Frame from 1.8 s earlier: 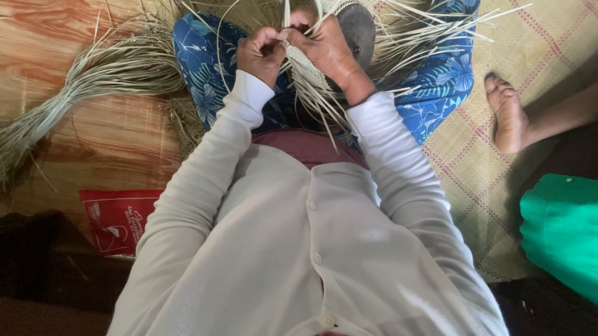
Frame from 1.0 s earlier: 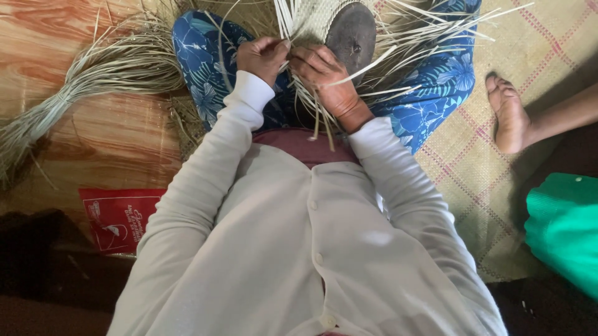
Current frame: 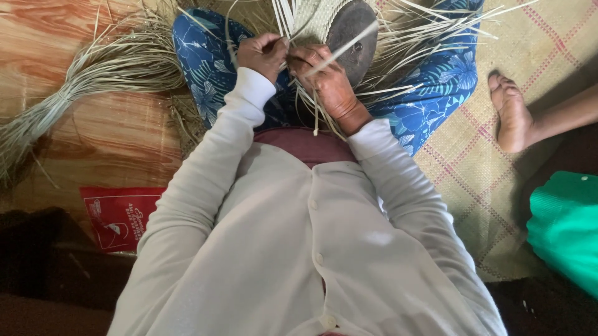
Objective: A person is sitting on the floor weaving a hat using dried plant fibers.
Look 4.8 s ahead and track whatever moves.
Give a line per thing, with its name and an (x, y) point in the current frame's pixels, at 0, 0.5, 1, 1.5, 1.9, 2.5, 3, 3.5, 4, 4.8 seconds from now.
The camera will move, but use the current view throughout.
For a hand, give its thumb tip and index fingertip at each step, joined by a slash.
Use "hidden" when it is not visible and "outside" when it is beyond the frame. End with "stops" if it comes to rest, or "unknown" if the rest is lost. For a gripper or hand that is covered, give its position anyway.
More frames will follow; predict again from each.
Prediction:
right hand: (293, 71)/(287, 58) (299, 50)/(293, 45) (279, 14)/(283, 11) (303, 50)/(299, 46) (302, 34)/(301, 37) (314, 45)/(317, 50) (332, 96)/(329, 90) (486, 130)/(476, 134) (301, 45)/(292, 34) (264, 67)/(252, 68)

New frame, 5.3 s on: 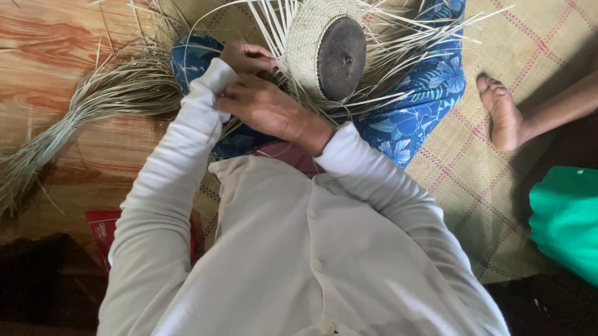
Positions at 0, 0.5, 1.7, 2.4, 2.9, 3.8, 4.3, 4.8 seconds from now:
left hand: (272, 65)/(274, 61) (273, 65)/(273, 60) (270, 61)/(272, 55) (270, 53)/(272, 52) (276, 58)/(273, 54) (283, 53)/(278, 51) (283, 54)/(283, 52) (283, 53)/(284, 51)
right hand: (232, 104)/(221, 103) (285, 66)/(275, 58) (277, 56)/(267, 49) (272, 39)/(262, 33) (275, 49)/(270, 44) (287, 49)/(282, 42) (294, 32)/(286, 25) (279, 20)/(270, 12)

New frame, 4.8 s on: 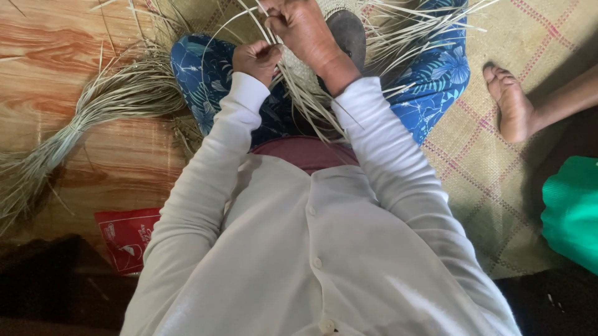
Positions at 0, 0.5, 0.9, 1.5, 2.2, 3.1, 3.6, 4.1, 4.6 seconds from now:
left hand: (280, 51)/(280, 49) (282, 51)/(281, 52) (282, 54)/(279, 48) (282, 53)/(279, 48) (282, 54)/(275, 47) (265, 65)/(270, 58) (275, 49)/(277, 50) stops
right hand: (273, 19)/(262, 11) (270, 17)/(267, 26) (282, 36)/(282, 36) (310, 104)/(295, 95) (288, 41)/(287, 39) (301, 63)/(293, 51) (284, 41)/(278, 39) (278, 32)/(277, 33) (279, 37)/(273, 31)

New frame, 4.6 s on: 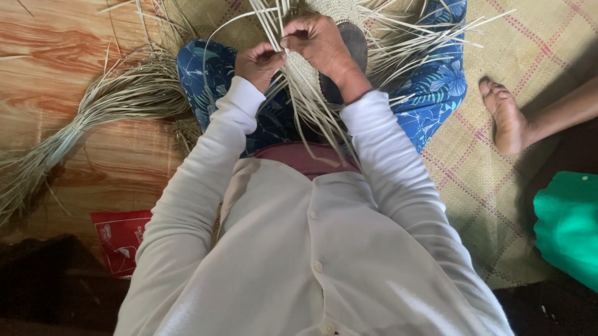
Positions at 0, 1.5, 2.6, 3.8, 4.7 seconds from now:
left hand: (284, 58)/(283, 55) (285, 60)/(285, 56) (231, 19)/(249, 22) (284, 65)/(280, 64) (285, 70)/(283, 58)
right hand: (285, 43)/(280, 37) (285, 43)/(283, 45) (301, 45)/(295, 48) (284, 62)/(283, 62) (289, 65)/(282, 55)

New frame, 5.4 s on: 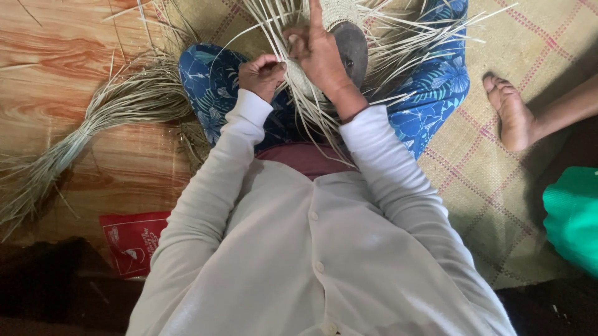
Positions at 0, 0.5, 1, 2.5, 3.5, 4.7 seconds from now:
right hand: (295, 38)/outside (288, 52)/(290, 56) (290, 57)/(293, 59) (293, 70)/(294, 64) unknown

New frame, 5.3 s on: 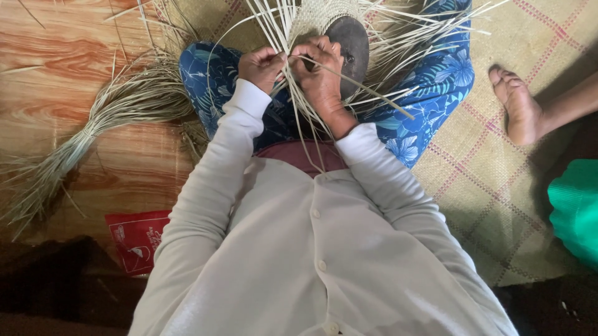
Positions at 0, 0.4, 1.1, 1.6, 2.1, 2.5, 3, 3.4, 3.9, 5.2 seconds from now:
right hand: (291, 61)/(292, 61) (297, 52)/(297, 50) (283, 47)/(286, 46) (284, 44)/(280, 40) (282, 37)/(275, 32) (309, 98)/(305, 96) (330, 84)/(310, 73) (292, 32)/(292, 39) (260, 109)/(247, 99) (277, 52)/(275, 47)

